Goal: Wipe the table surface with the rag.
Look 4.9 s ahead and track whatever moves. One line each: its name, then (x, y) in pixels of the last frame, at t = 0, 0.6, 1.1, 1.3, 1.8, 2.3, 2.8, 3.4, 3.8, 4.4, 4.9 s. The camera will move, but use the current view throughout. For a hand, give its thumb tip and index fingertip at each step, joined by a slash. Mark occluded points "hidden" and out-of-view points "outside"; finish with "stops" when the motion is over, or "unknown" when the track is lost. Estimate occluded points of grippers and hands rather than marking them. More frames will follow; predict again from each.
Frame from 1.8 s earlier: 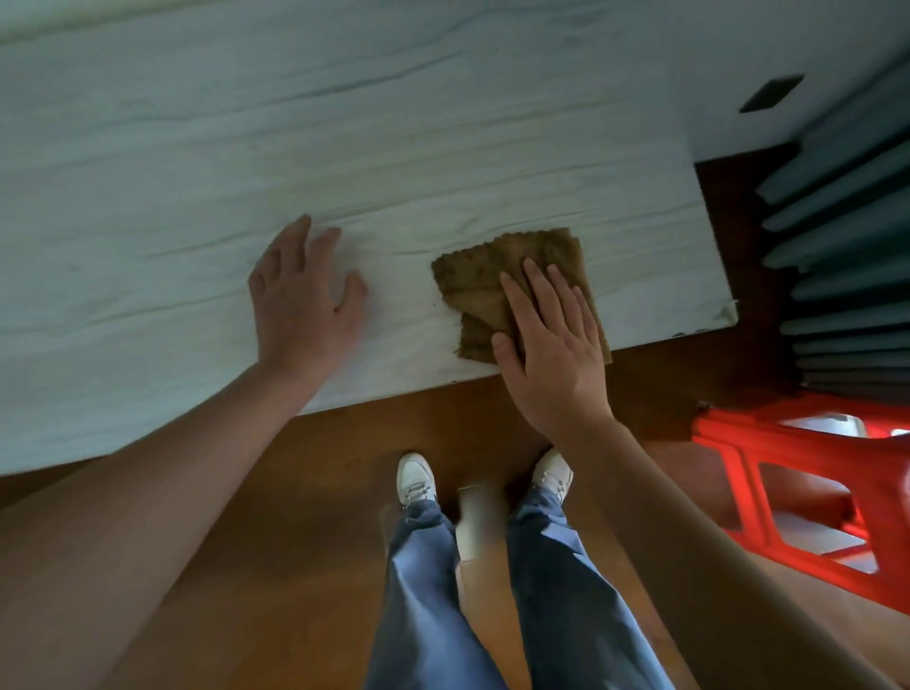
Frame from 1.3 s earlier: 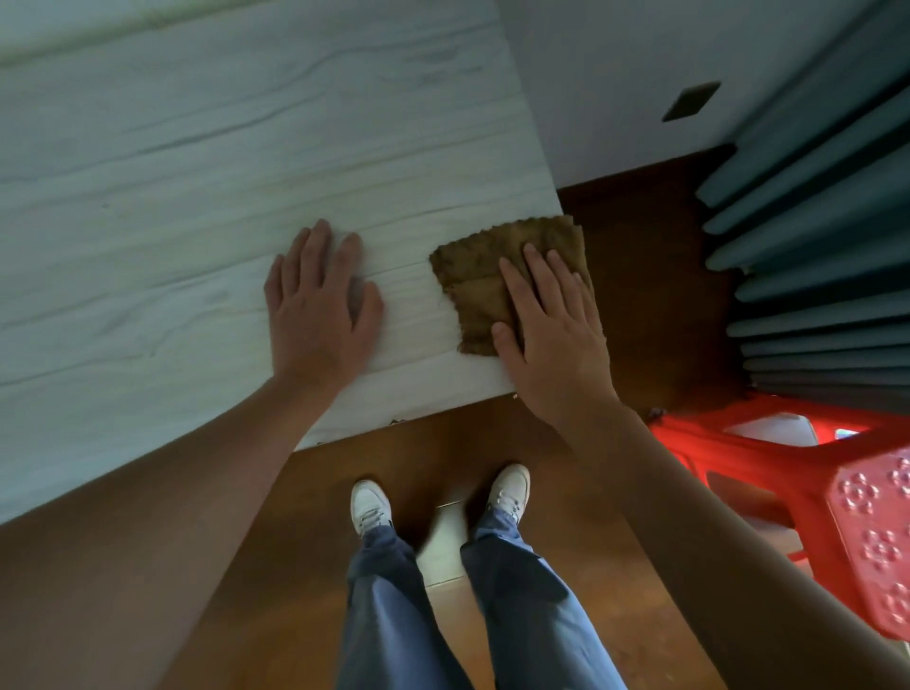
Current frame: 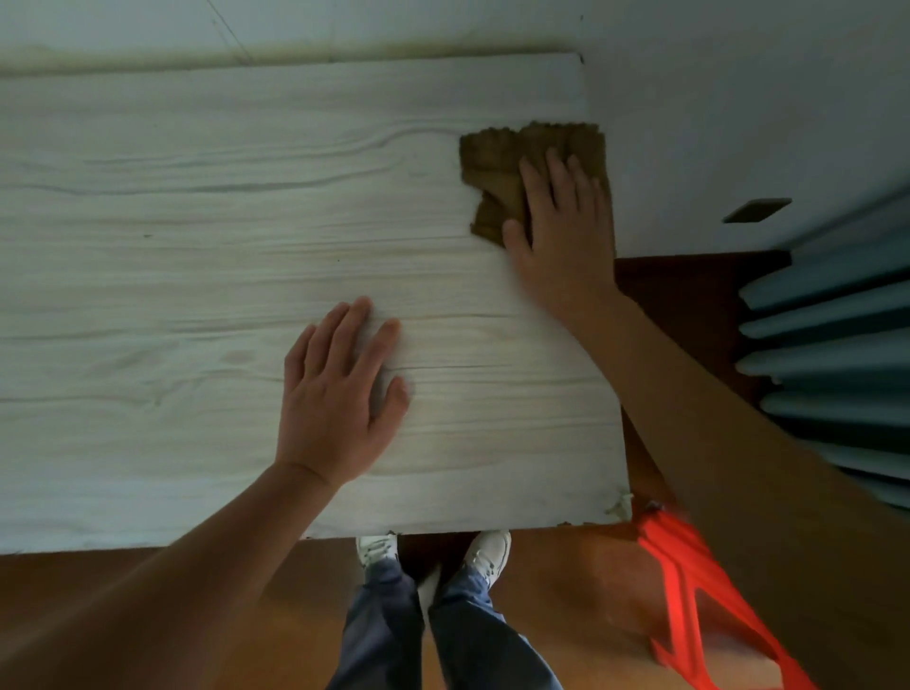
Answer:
brown cleaning rag: (535, 179) (499, 456) (317, 492) (258, 486) (313, 485) (319, 483) outside outside outside outside outside
left hand: (398, 372)/(384, 319) (390, 384)/(384, 327) (68, 519)/(65, 464) (34, 539)/(35, 481) (46, 530)/(36, 475) (4, 537)/(21, 485) outside outside outside outside outside
right hand: (515, 220)/(533, 163) (467, 505)/(503, 446) (282, 548)/(300, 485) (227, 547)/(242, 483) (306, 544)/(317, 474) (302, 543)/(318, 473) outside outside outside outside outside

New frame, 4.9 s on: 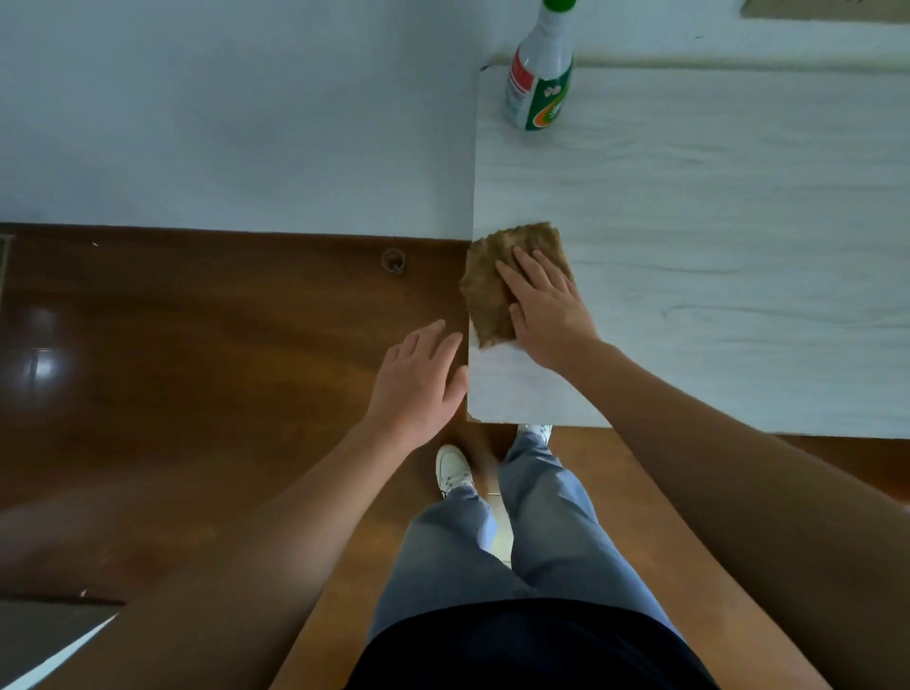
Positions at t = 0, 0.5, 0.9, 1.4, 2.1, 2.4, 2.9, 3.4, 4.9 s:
brown cleaning rag: (513, 280) (505, 186) (529, 214) (612, 350) (619, 362) (624, 361) (642, 339) (648, 309) (644, 309)
left hand: (462, 368)/(453, 338) (507, 333)/(495, 300) (524, 345)/(515, 304) (522, 348)/(516, 301) (568, 335)/(555, 300) (590, 333)/(578, 303) (601, 300)/(597, 296) (609, 309)/(583, 276) (545, 333)/(528, 293)
right hand: (514, 301)/(505, 258) (502, 211)/(494, 170) (529, 243)/(525, 199) (601, 385)/(615, 336) (672, 360)/(668, 321) (660, 344)/(662, 310) (699, 303)/(687, 297) (701, 314)/(690, 281) (705, 300)/(702, 286)

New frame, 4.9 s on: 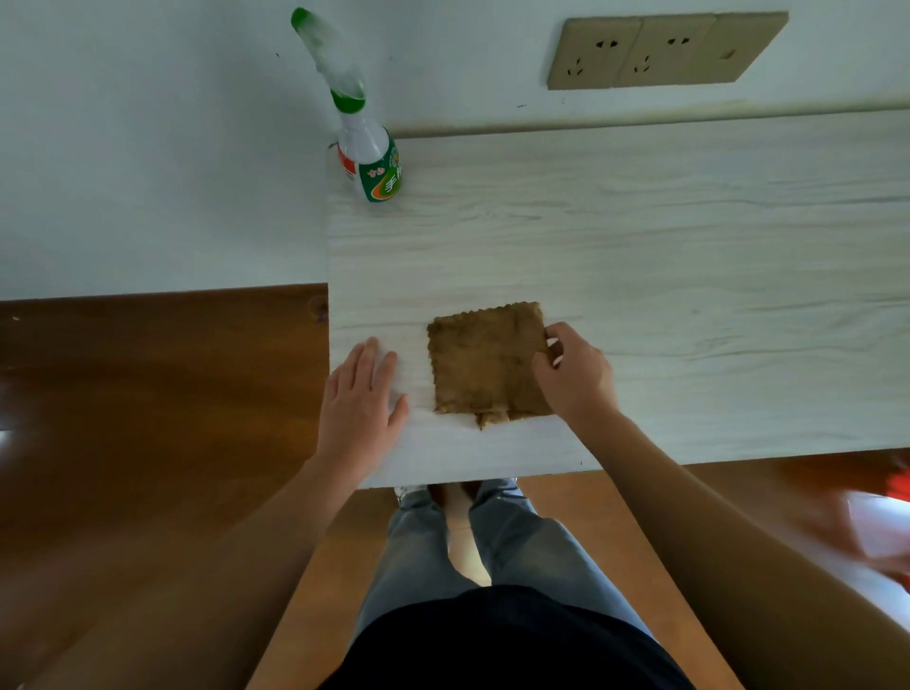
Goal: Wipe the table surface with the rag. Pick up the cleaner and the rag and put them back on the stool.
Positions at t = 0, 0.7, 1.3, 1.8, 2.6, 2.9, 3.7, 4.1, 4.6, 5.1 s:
brown cleaning rag: (491, 363) (442, 361) (456, 364) (533, 360) (574, 380) (580, 399) outside outside outside outside
white and green spray bottle: (361, 137) (361, 137) (361, 137) (361, 133) (317, 333) (261, 366) outside outside outside outside
left hand: (404, 394)/(388, 356) (399, 400)/(385, 357) (368, 282)/(339, 254) (402, 177)/(351, 137) (384, 381)/(331, 322) (347, 419)/(295, 348) outside/(644, 648) outside outside outside
right hand: (541, 351)/(541, 336) (456, 356)/(453, 336) (460, 352)/(478, 336) (540, 349)/(556, 355) (575, 375)/(576, 374) (580, 400)/(583, 387) outside outside outside outside

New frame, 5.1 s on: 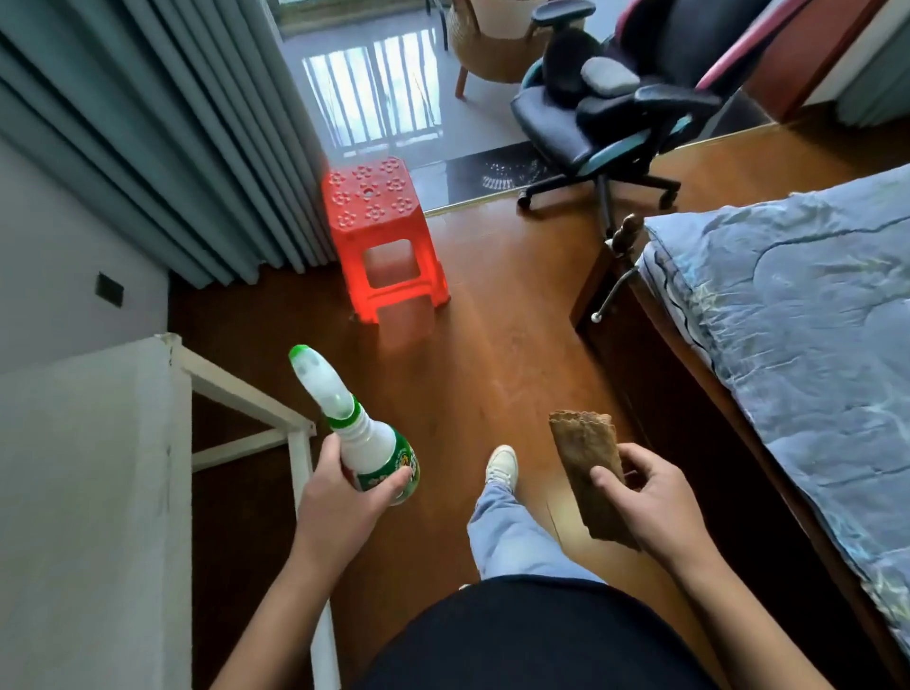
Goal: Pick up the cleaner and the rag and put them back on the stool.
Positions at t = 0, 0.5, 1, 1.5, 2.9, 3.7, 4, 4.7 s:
brown cleaning rag: (593, 474) (485, 220) (509, 128) (547, 46) (363, 50) (343, 176) stops
white and green spray bottle: (364, 438) (316, 246) (370, 82) (442, 6) (352, 50) (332, 184) (340, 180) (341, 180)
left hand: (411, 479)/(371, 434) (360, 288)/(327, 270) (394, 132)/(374, 112) (458, 54)/(440, 36) (372, 59)/(360, 98) (349, 188)/(334, 206) (351, 181)/(340, 206) (349, 182)/(342, 210)
right hand: (592, 470)/(592, 462) (485, 221)/(485, 217) (511, 129)/(511, 123) (549, 48)/(550, 39) (360, 49)/(362, 48) (339, 171)/(344, 172) (351, 171)/(350, 171) (354, 171)/(356, 169)

